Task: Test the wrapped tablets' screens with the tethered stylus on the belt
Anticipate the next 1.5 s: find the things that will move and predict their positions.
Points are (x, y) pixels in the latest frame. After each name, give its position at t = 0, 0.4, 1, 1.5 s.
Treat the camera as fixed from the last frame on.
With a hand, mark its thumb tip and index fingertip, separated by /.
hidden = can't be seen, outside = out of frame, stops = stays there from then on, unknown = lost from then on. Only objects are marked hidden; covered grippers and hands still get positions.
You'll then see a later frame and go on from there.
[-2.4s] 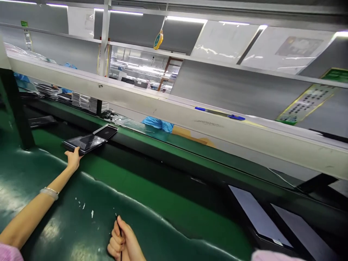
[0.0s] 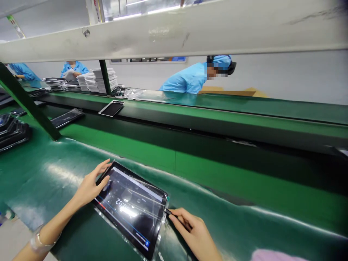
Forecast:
black tethered stylus: (170, 212) (166, 206) stops
left hand: (108, 175)/(107, 160) (110, 180)/(106, 157) (125, 199)/(123, 167) (123, 195)/(116, 163)
right hand: (169, 215)/(167, 218) (165, 208)/(164, 212) (168, 206)/(166, 206) (170, 208)/(168, 208)

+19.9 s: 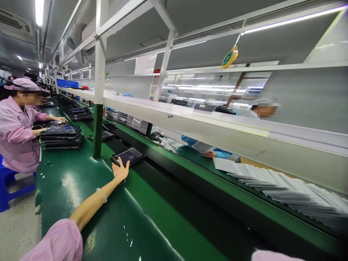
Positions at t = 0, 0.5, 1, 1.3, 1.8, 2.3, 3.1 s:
black tablet in clear wrap: (128, 157) (130, 156) (126, 254) outside outside outside outside
left hand: (128, 162)/(120, 158) (129, 156)/(127, 156) (103, 211)/(109, 206) outside/(115, 215) (109, 233)/(114, 221) (115, 252)/(118, 234) outside/(148, 248)

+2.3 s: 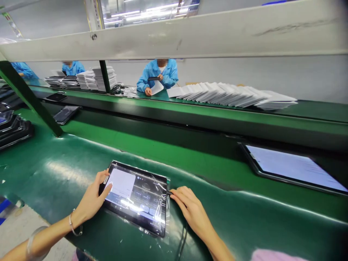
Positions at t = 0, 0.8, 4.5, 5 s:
black tablet in clear wrap: (136, 197) (220, 150) stops
black tethered stylus: (171, 193) (174, 200) hidden (167, 190)
left hand: (110, 183)/(109, 174) (132, 200)/(129, 167) unknown
right hand: (173, 195)/(169, 195) (180, 203)/(178, 205) unknown

